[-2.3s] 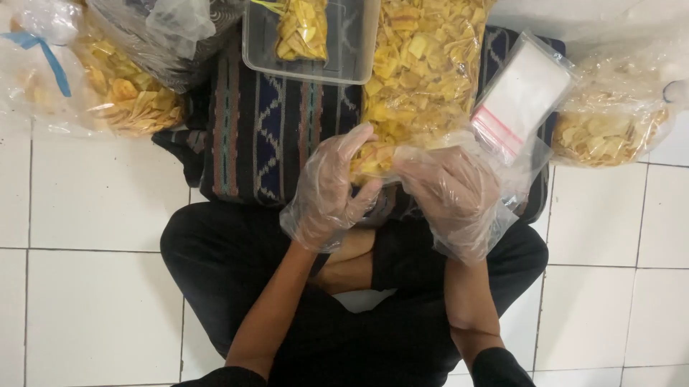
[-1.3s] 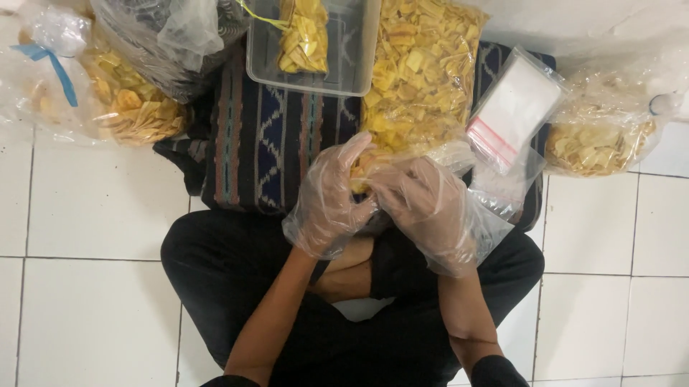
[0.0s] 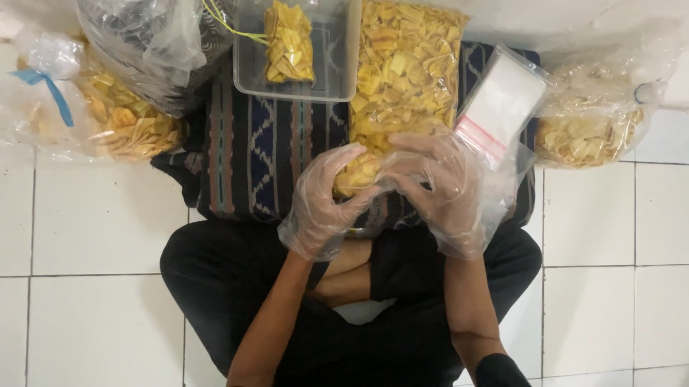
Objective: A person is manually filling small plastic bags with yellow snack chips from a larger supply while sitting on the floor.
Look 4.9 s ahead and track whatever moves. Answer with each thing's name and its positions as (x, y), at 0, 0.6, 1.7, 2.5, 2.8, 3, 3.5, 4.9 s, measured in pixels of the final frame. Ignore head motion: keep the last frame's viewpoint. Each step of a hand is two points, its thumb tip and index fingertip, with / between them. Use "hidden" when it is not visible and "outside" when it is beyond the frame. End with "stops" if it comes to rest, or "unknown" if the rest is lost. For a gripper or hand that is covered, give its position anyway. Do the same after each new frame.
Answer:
small zip bag filled with yellow chips: (358, 174) (350, 177) (361, 205) (366, 210) (366, 212) (367, 211) (375, 211) (354, 209)
left hand: (383, 188)/(359, 146) (371, 191)/(358, 146) (366, 194)/(361, 191) (362, 196)/(360, 196) (365, 203)/(360, 201) (365, 200)/(363, 202) (376, 203)/(369, 198) (350, 197)/(343, 197)
right hand: (382, 167)/(392, 169) (380, 184)/(391, 158) (369, 186)/(378, 194) (370, 193)/(381, 196) (370, 199)/(380, 203) (371, 193)/(381, 198) (376, 195)/(385, 199) (362, 193)/(383, 193)

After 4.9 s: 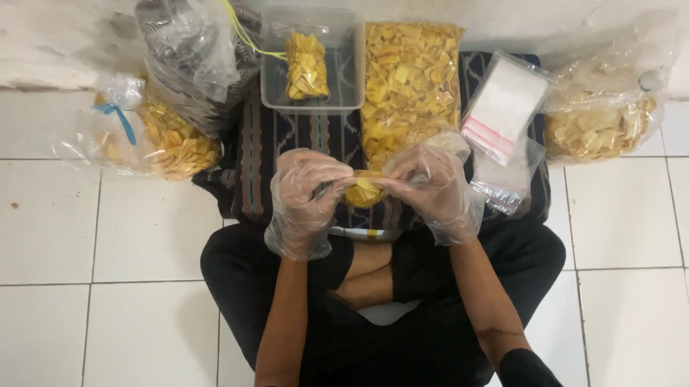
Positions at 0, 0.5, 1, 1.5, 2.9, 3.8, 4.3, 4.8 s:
small zip bag filled with yellow chips: (364, 189) (357, 188) (329, 106) (337, 51) (339, 58) (339, 49) (333, 35) (347, 30)
small zip bag filled with yellow chips: (306, 68) (306, 68) (306, 68) (308, 52) (305, 23) (325, 35) hidden hidden
left hand: (358, 175)/(352, 176) (351, 178)/(341, 181) (331, 70)/(330, 70) (311, 55)/(309, 68) outside outside/(314, 18) outside/(295, 8) (327, 52)/(325, 38)
right hand: (371, 177)/(389, 176) (383, 175)/(415, 178) (337, 125)/(332, 92) (348, 15)/(362, 54) (357, 22)/(353, 37) (313, 46)/outside (345, 5)/outside (355, 38)/(351, 3)

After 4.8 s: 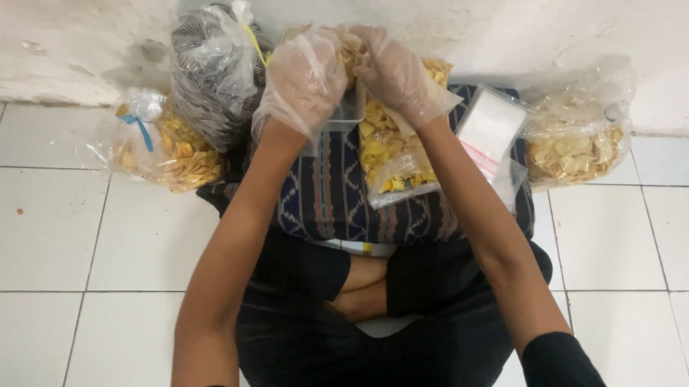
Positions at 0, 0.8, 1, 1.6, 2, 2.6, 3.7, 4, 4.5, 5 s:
clear zip bag with red seal: hidden hidden hidden (505, 186) (506, 185) (521, 182) (498, 186) (494, 194) (407, 182) (405, 182)
left hand: (333, 70)/(332, 60) (481, 201)/(473, 205) (488, 200)/(495, 193) (473, 194)/(486, 192) (475, 192)/(488, 194) (498, 182)/(495, 184) (483, 178)/(478, 174) (466, 189)/(470, 185) (391, 186)/(392, 183) (394, 182)/(400, 177)
right hand: (358, 61)/(355, 31) (544, 165)/(541, 163) (527, 161)/(527, 163) (526, 156)/(519, 165) (534, 151)/(536, 156) (550, 152)/(543, 175) (511, 197)/(521, 194) (526, 156)/(534, 168) (382, 197)/(395, 185) (385, 197)/(397, 195)

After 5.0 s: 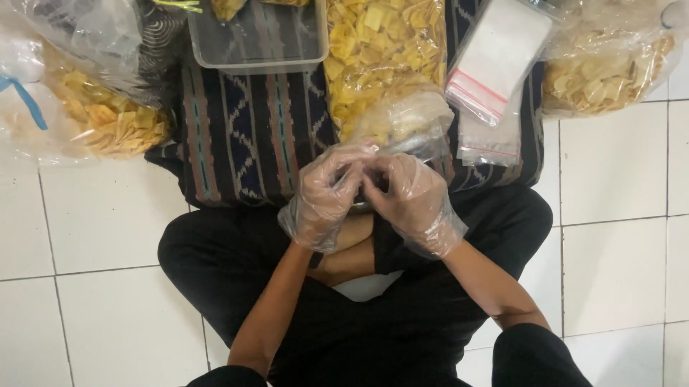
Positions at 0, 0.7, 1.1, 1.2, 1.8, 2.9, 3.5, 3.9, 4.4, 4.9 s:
clear zip bag with red seal: (382, 154) (388, 152) (388, 153) (388, 151) (373, 164) (369, 162) (371, 162) (373, 153) (373, 151) (370, 148)
left hand: (367, 159)/(374, 153) (380, 154)/(375, 149) (380, 163)/(373, 162) (380, 164)/(372, 164) (370, 156)/(366, 160) (377, 160)/(372, 164) (375, 160)/(368, 174) (364, 157)/(361, 166) (373, 158)/(371, 162) (383, 175)/(372, 185)
right hand: (360, 170)/(373, 167) (371, 162)/(371, 165) (361, 163)/(374, 166) (365, 164)/(377, 169) (369, 163)/(373, 164) (373, 162)/(383, 168) (371, 163)/(379, 173) (373, 161)/(381, 172) (370, 156)/(385, 168) (384, 154)/(393, 160)

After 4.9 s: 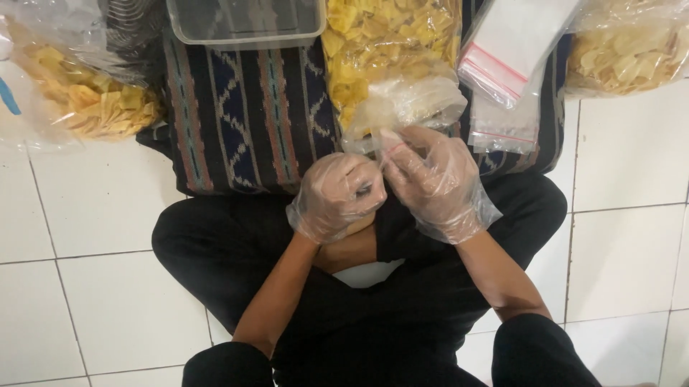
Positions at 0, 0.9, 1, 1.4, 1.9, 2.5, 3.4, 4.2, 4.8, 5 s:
clear zip bag with red seal: (371, 138) (368, 173) (363, 164) (352, 132) (348, 156) (350, 145) (335, 148) (335, 152) (341, 155) (342, 154)
left hand: (385, 169)/(373, 178) (356, 204)/(345, 112) (345, 170)/(333, 118) (312, 122)/(308, 128) (317, 126)/(319, 132) (332, 134)/(329, 144) (407, 218)/(406, 148) (354, 138)/(336, 130) (372, 177)/(348, 109) (374, 181)/(352, 116)
right hand: (386, 145)/(396, 151) (378, 218)/(410, 160) (371, 215)/(395, 143) (401, 145)/(403, 115) (366, 186)/(373, 145) (380, 179)/(376, 139) (358, 185)/(372, 159) (412, 122)/(418, 127) (372, 133)/(399, 131) (374, 127)/(392, 127)

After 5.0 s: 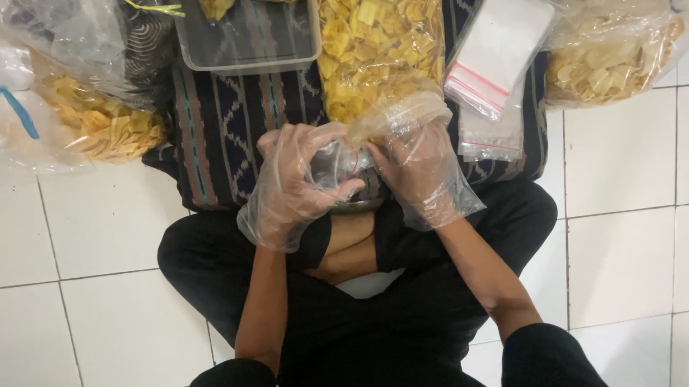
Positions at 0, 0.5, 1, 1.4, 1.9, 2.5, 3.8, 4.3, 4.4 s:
clear zip bag with red seal: (338, 163) (319, 174) (328, 175) (326, 164) (336, 160) (347, 168) (341, 159) stops
left hand: (369, 188)/(346, 128) (354, 184)/(333, 148) (338, 163)/(320, 143) (353, 156)/(334, 134) (360, 158)/(343, 134) (357, 156)/(353, 137) (394, 178)/(388, 147) (390, 179)/(383, 140) (388, 176)/(379, 135)
right hand: (367, 139)/(384, 139) (379, 135)/(393, 145) (367, 134)/(379, 139) (396, 125)/(412, 139) (400, 139)/(413, 134) (383, 179)/(392, 174) (369, 176)/(383, 182) (374, 189)/(375, 166) (377, 190)/(375, 165)

